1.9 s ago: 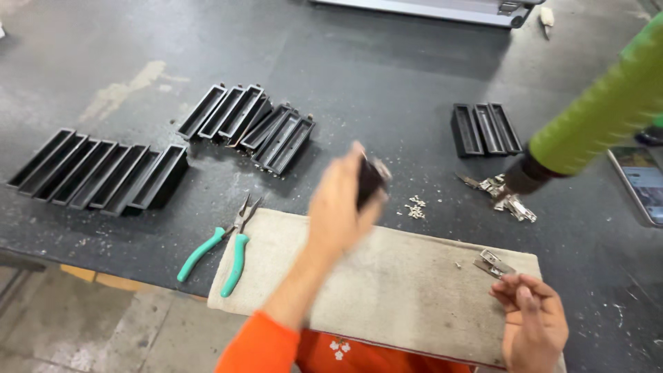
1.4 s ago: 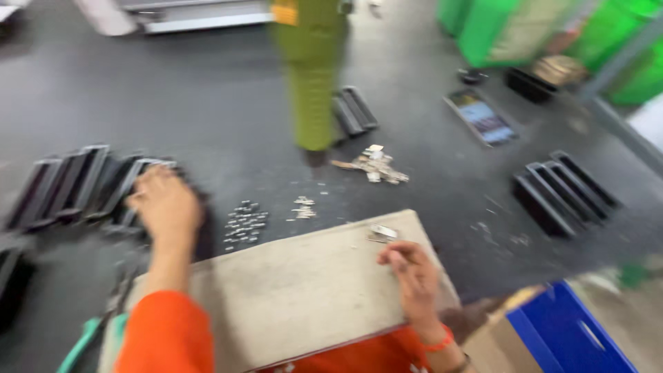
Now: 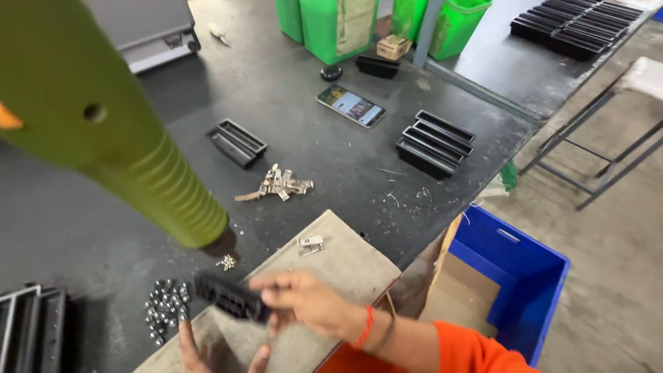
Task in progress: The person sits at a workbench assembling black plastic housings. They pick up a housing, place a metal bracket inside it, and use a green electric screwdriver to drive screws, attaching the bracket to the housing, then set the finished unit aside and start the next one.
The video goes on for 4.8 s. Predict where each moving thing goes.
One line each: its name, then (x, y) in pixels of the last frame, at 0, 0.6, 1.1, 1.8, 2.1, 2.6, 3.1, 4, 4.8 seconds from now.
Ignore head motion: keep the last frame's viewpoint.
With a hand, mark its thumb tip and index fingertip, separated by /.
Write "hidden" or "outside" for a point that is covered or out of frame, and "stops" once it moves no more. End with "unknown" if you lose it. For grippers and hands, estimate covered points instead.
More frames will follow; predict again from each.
green electric screwdriver: (104, 130) (104, 130) (271, 108) (378, 178) (377, 183) (368, 174) (364, 181) (363, 172) (354, 178)
black plastic housing: (232, 297) (268, 328) stops
small black round-headed fastener: hidden hidden hidden hidden hidden (199, 260) (186, 260) (290, 301) (294, 302)
left hand: (267, 339)/(189, 317) (330, 326)/(260, 289) (191, 271)/(181, 268) (226, 267)/(222, 262) (216, 263)/(212, 259) (201, 261)/(195, 257) (190, 263)/(182, 261) (293, 307)/(282, 302) (298, 319)/(290, 307)
right hand: (266, 293)/(251, 284) (335, 241)/(315, 244) (185, 181)/(172, 157) (310, 235)/(315, 224) (311, 240)/(314, 225) (298, 237)/(299, 224) (287, 255)/(289, 240) (294, 238)/(302, 220) (277, 249)/(284, 230)

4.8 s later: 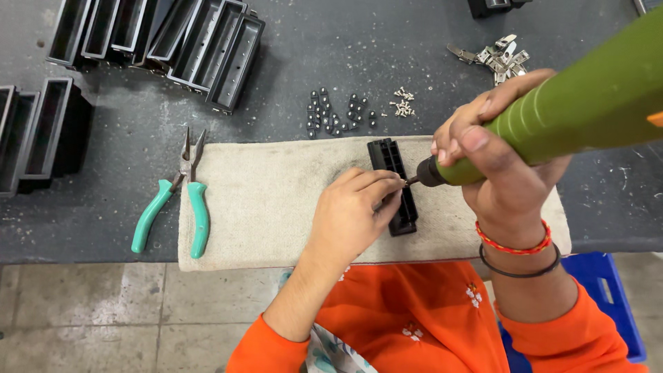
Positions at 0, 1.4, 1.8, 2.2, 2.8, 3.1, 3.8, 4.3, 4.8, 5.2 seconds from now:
green electric screwdriver: (554, 119) (545, 113) (544, 127) (571, 69) outside outside outside outside (654, 2) (654, 2)
black plastic housing: (393, 186) (395, 182) (397, 182) (398, 183) (377, 158) (408, 163) (422, 164) (403, 174) (403, 184) (397, 186)
small metal bracket: hidden hidden hidden hidden hidden hidden hidden hidden (500, 82) (485, 98)
left hand: (396, 198)/(398, 184) (422, 227)/(390, 165) (432, 233)/(399, 170) (435, 221)/(386, 167) (377, 176)/(369, 145) (407, 185)/(409, 146) (426, 192)/(430, 152) (395, 186)/(406, 145) (426, 184)/(396, 155) (417, 187)/(390, 161)
right hand: (475, 127)/(497, 113) (493, 122)/(510, 106) (500, 139)/(517, 116) (481, 115)/(495, 89) (556, 81)/(561, 55) outside/(645, 64) (605, 124)/(606, 101) (635, 49)/(588, 7) (506, 75)/(507, 67) (488, 102)/(490, 95)

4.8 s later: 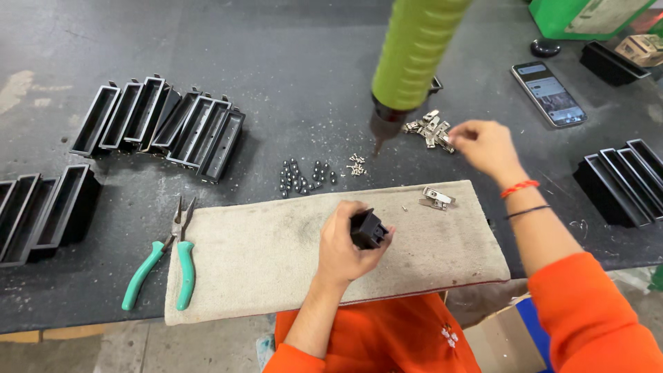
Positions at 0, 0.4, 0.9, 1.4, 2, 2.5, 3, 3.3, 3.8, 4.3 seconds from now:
black plastic housing: (367, 229) (361, 233) (363, 232) (370, 232) (365, 237) (368, 245) (375, 245) (383, 243) (387, 241) (392, 236)
small metal bracket: (445, 142) (438, 155) (435, 162) (412, 214) (379, 230) (375, 242) (382, 243) (389, 241) (392, 241) (399, 234)
tiny silver screw: hidden hidden hidden hidden hidden hidden (369, 173) (415, 205) (393, 242) (401, 237)
left hand: (393, 230)/(363, 207) (386, 234)/(358, 212) (390, 232)/(360, 211) (394, 236)/(365, 211) (390, 245)/(364, 206) (396, 244)/(373, 214) (405, 243)/(379, 213) (412, 242)/(382, 211) (415, 247)/(388, 210) (420, 234)/(391, 206)
right hand: (448, 136)/(449, 130) (440, 158)/(441, 152) (442, 163)/(445, 152) (419, 231)/(421, 209) (384, 250)/(392, 228) (396, 215)/(394, 207) (373, 176)/(374, 173) (417, 213)/(414, 202) (412, 249)/(401, 238) (435, 185)/(433, 172)

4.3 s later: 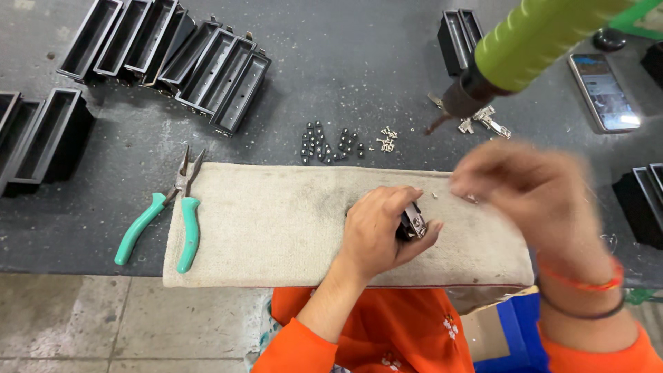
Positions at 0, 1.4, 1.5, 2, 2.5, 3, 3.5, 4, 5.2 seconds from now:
green electric screwdriver: (528, 44) (579, 248) (584, 257) (592, 281) (601, 137) outside outside (561, 164) (559, 82)
black plastic housing: (409, 223) (400, 225) (401, 230) (400, 233) (403, 222) (412, 216) (367, 201) (375, 206) (376, 201)
small metal bracket: (416, 221) (430, 231) (435, 239) (436, 246) (409, 221) (361, 245) hidden hidden hidden
tiny silver screw: (418, 225) (436, 233) (440, 240) (442, 246) (411, 225) hidden hidden hidden hidden
left hand: (438, 224)/(416, 191) (451, 238)/(429, 199) (455, 244)/(433, 206) (461, 242)/(435, 213) (435, 225)/(409, 192) (400, 248)/(379, 211) (392, 201)/(367, 175) (398, 210)/(374, 177) (399, 203)/(373, 174)
right hand: (469, 177)/(470, 163) (633, 293)/(627, 277) (640, 314)/(644, 305) outside (609, 211)/(554, 177) (435, 203)/(439, 180) (506, 31)/outside (532, 165)/(519, 156) (498, 145)/(478, 107)

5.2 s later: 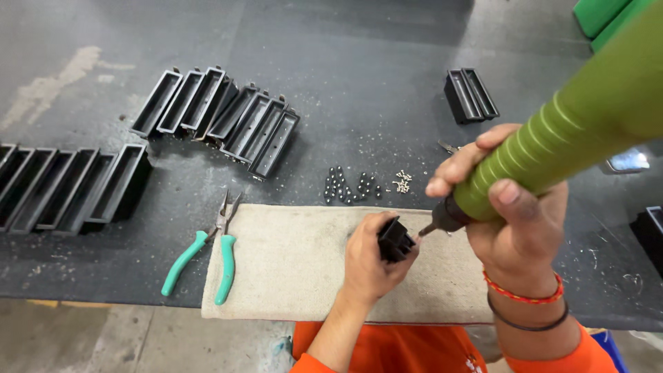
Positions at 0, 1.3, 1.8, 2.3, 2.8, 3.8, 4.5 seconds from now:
green electric screwdriver: (554, 135) (498, 83) stops
black plastic housing: (395, 239) (379, 243) (385, 242) (386, 245) (391, 245) stops
small metal bracket: hidden (470, 173) (447, 211) (430, 250) (439, 243) (401, 241) (398, 242)
left hand: (417, 242)/(391, 214) (405, 244)/(374, 217) (410, 244)/(381, 215) (416, 248)/(381, 217) (420, 249)/(385, 218) (423, 263)/(397, 219) (426, 249)/(403, 219)
right hand: (504, 189)/(484, 156) (470, 173)/(476, 164) (464, 209)/(460, 206) (438, 262)/(441, 248) (445, 256)/(450, 241) (420, 268)/(424, 246) (459, 230)/(454, 218)

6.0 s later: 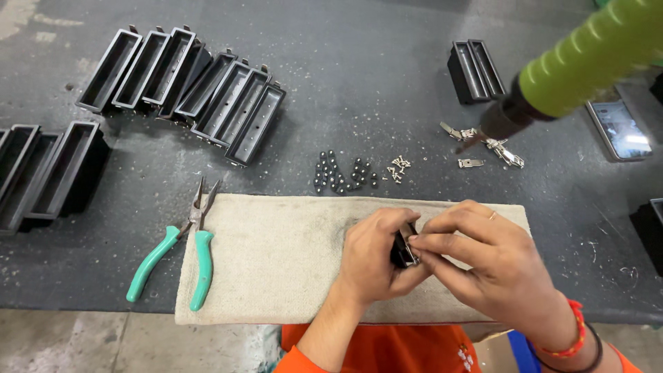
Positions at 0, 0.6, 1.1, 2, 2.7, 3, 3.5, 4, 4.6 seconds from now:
green electric screwdriver: (585, 62) (585, 62) (585, 62) (596, 257) (592, 246) (584, 239) (595, 238) (609, 243) (629, 126)
black plastic housing: (404, 246) (409, 242) (413, 239) (413, 241) (418, 239) stops
small metal bracket: (410, 239) (416, 236) (419, 236) (420, 236) (425, 235) stops
tiny silver screw: (411, 242) (418, 240) (423, 243) (428, 248) (432, 241) (433, 239) (440, 241) (435, 244) (437, 237)
left hand: (432, 253)/(412, 214) (434, 250)/(416, 210) (442, 242)/(419, 208) (442, 247)/(419, 207) (448, 247)/(424, 206) (450, 246)/(424, 206) (457, 246)/(431, 208) (455, 244)/(429, 206) (451, 244)/(427, 205)
right hand: (421, 257)/(420, 240) (431, 259)/(422, 240) (488, 245)/(498, 224) (628, 267)/(592, 243) (643, 252)/(597, 232) (620, 238)/(591, 220) (639, 241)/(603, 223) (619, 254)/(601, 230) (449, 248)/(452, 228)

